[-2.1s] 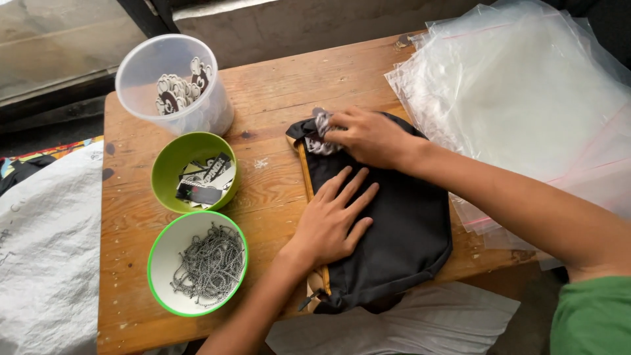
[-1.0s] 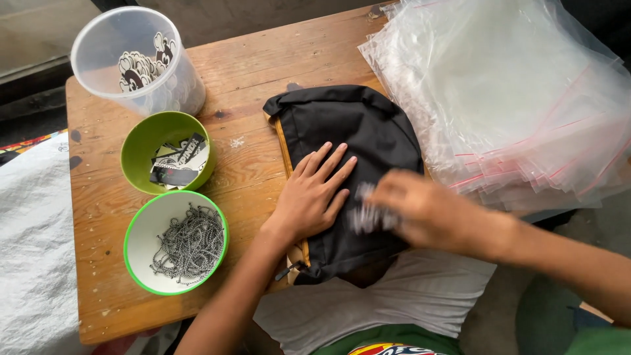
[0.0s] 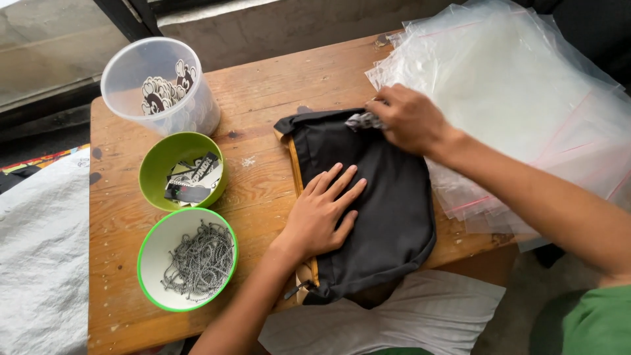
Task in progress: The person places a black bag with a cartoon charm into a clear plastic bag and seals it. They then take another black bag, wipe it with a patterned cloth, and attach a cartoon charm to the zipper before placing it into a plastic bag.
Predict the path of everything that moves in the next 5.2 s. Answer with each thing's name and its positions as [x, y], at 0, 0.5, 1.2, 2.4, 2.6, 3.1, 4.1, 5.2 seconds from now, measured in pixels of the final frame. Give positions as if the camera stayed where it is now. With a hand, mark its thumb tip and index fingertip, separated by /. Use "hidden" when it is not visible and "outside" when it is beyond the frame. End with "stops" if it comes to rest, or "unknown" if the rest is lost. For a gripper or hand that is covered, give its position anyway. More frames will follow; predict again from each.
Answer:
leopard-patterned cloth: [366, 120] [346, 127] [308, 142] [426, 256] [378, 272] [389, 256] [309, 152] [321, 154]
left hand: [354, 216]/[365, 184] [354, 216]/[367, 184] [354, 214]/[364, 181] [355, 214]/[366, 181] [355, 213]/[365, 181] [356, 215]/[365, 183] [301, 180]/[288, 183] [297, 174]/[286, 182]
right hand: [384, 125]/[370, 116] [369, 135]/[350, 122] [325, 140]/[308, 134] [444, 255]/[420, 249] [394, 286]/[373, 280] [405, 268]/[390, 265] [320, 159]/[304, 137] [318, 164]/[323, 151]

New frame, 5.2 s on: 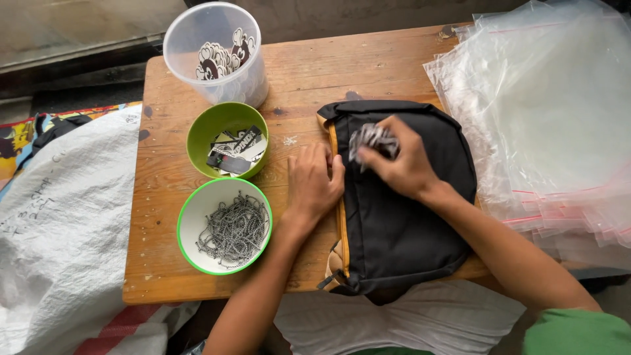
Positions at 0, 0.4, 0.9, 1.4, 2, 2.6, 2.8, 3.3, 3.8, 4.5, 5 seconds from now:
black bag with tan zippers: [402, 195] [396, 194] [398, 198] [407, 184] [413, 184] [408, 192] [406, 190] [401, 186] [409, 189] [411, 195] [415, 198]
leopard-patterned cloth: [372, 143] [345, 133] [362, 198] [375, 199] [382, 258] [453, 229] [541, 192] [556, 211] [480, 176] [528, 166] [453, 98]
left hand: [341, 159]/[329, 166] [339, 157]/[331, 162] [345, 162]/[333, 171] [358, 175]/[347, 181] [353, 172]/[343, 176] [409, 235]/[423, 206] [412, 233]/[414, 211] [465, 205]/[443, 209] [457, 195]/[448, 208] [441, 150]/[485, 114] [451, 132]/[459, 135]
right hand: [367, 152]/[374, 140] [356, 136]/[344, 123] [357, 203]/[350, 189] [375, 206]/[366, 189] [379, 253]/[373, 251] [473, 240]/[455, 222] [526, 198]/[531, 180] [548, 209]/[559, 182] [471, 177]/[483, 162] [532, 162]/[533, 145] [452, 99]/[439, 88]

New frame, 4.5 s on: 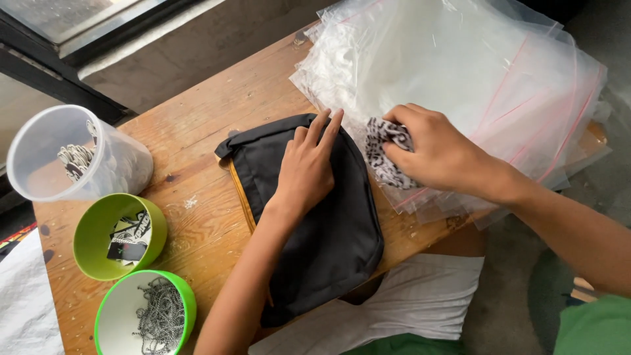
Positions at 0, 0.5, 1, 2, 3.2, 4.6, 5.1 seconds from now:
black bag with tan zippers: [306, 215] [309, 218] [305, 221] [296, 220] [282, 229] [279, 222] [281, 214]
leopard-patterned cloth: [388, 152] [312, 107] [399, 181] [328, 329] hidden [455, 95] [462, 90]
left hand: [319, 160]/[336, 117] [317, 142]/[323, 144] [325, 155]/[328, 121] [299, 233]/[299, 200] [202, 234]/[212, 210] [345, 247]/[364, 226] [361, 245]/[360, 245]
right hand: [389, 148]/[385, 130] [310, 109]/[296, 102] [398, 184]/[374, 164] [327, 321]/[306, 313] [251, 251]/[274, 233] [434, 109]/[456, 76] [397, 237]/[388, 227]

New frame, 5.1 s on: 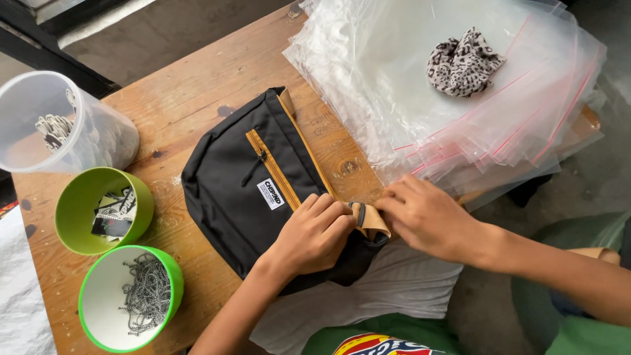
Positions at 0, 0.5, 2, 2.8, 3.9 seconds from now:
left hand: [352, 223]/[351, 224] [343, 231]/[347, 224] [353, 243]/[358, 220] [353, 242]/[350, 220] outside
right hand: [389, 217]/[380, 207] [369, 225]/[360, 217] [377, 210]/[378, 211] [371, 213]/[369, 210] [154, 282]/[149, 287]

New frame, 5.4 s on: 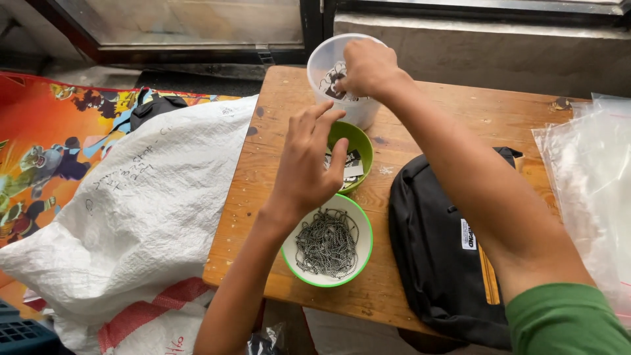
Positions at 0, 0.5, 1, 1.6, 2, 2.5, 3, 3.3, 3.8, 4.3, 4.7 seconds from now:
black bag with tan zippers: [458, 247] [458, 247] [458, 247] [458, 247] [458, 247] [458, 247] [458, 247] [458, 247] [458, 247] [458, 247] [476, 237]
cartoon crossbones charm: [337, 81] [412, 90] [556, 217] [542, 238] [543, 242] [546, 242] [543, 244] [542, 258] [547, 298] [540, 307] [545, 299]
metal ball chain: hidden hidden [587, 209] [557, 233] [553, 235] [558, 236] [583, 249] [566, 253] [577, 308] [574, 312] [590, 315]
left hand: [343, 143]/[344, 113] [400, 175]/[366, 144] [562, 212]/[552, 189] [537, 233]/[547, 205] [544, 241]/[557, 213] [550, 239]/[564, 212] [547, 240]/[565, 216] [549, 248]/[569, 233] [542, 295]/[557, 283] [538, 293]/[570, 258] [593, 321]/[588, 315]
right hand: [335, 88]/[353, 72] [429, 83]/[439, 89] [595, 219]/[595, 223] [564, 236]/[551, 233] [556, 238]/[546, 235] [561, 239]/[552, 223] [553, 239]/[549, 232] [591, 240]/[584, 242] [611, 306]/[608, 304] [593, 305]/[595, 296] [616, 308]/[609, 304]

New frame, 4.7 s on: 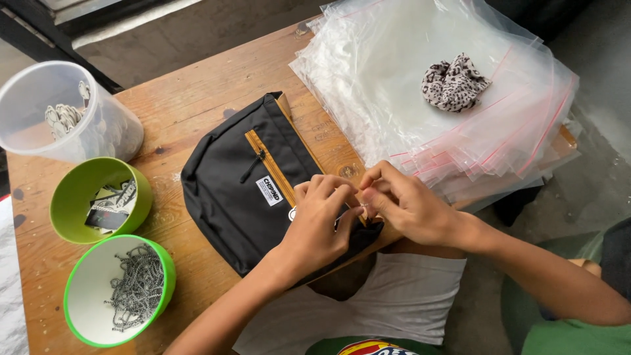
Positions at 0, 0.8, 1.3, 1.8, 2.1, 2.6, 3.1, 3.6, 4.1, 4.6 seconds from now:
cartoon crossbones charm: [311, 221] [299, 215] [299, 215] [299, 215] [299, 215] [299, 215] [299, 215] [332, 229] [332, 228] [338, 230]
metal ball chain: [355, 209] [370, 209] hidden hidden hidden [364, 207] [362, 206] [343, 214] [338, 209] [355, 211]
left hand: [361, 211]/[353, 210] [363, 213]/[366, 213] [354, 215]/[355, 219] [354, 216]/[357, 219] [359, 215]/[360, 214] [361, 209]/[354, 218] [360, 208]/[356, 213] [320, 224]/[320, 204] [338, 212]/[338, 205] [345, 212]/[354, 201]
right hand: [367, 192]/[364, 191] [376, 218]/[371, 216] [369, 209]/[371, 210] [366, 204]/[366, 207] [366, 203]/[369, 203] [371, 216]/[380, 215] [364, 216]/[377, 214] [353, 216]/[351, 210] [340, 222]/[342, 212] [368, 200]/[367, 188]

